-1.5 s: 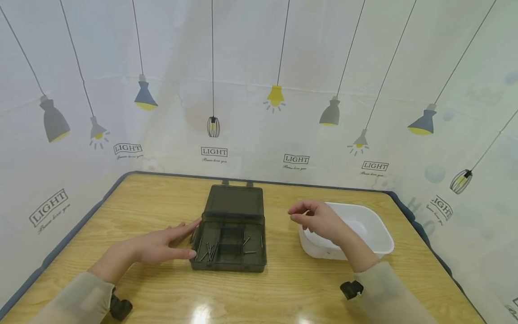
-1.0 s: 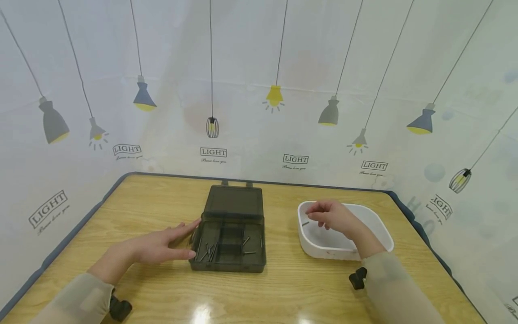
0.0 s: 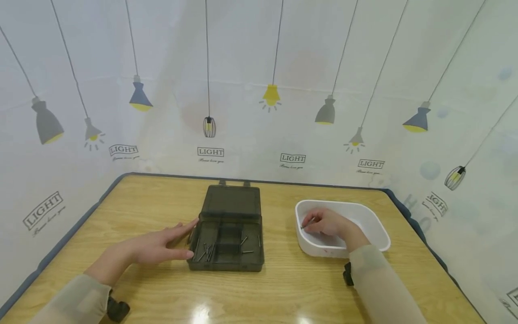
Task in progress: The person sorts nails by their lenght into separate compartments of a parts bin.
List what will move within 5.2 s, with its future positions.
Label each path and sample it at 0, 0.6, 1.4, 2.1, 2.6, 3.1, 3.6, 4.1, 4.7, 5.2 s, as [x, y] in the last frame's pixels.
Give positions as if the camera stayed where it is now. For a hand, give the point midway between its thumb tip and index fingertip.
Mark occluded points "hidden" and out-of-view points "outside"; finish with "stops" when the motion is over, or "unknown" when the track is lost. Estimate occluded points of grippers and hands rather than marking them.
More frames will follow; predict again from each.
short metal nail: [304, 226] [304, 227] [307, 215] [289, 213] [268, 219] [261, 224] [243, 247] stops
right hand: [303, 225] [303, 226] [306, 214] [290, 212] [268, 220] [259, 224] [259, 224] [260, 220] [259, 200] [260, 202]

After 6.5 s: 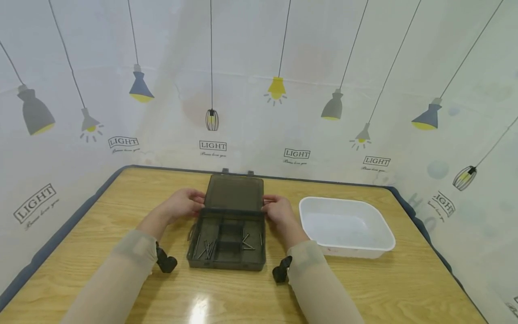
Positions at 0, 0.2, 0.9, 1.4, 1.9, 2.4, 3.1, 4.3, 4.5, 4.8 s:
left hand: [208, 199] [209, 198] [206, 187] [204, 182] [202, 183] [198, 197] [193, 227] [201, 240] [206, 239] [209, 241]
right hand: [262, 202] [264, 200] [263, 191] [264, 188] [265, 193] [265, 204] [265, 227] [254, 245] [249, 244] [250, 242]

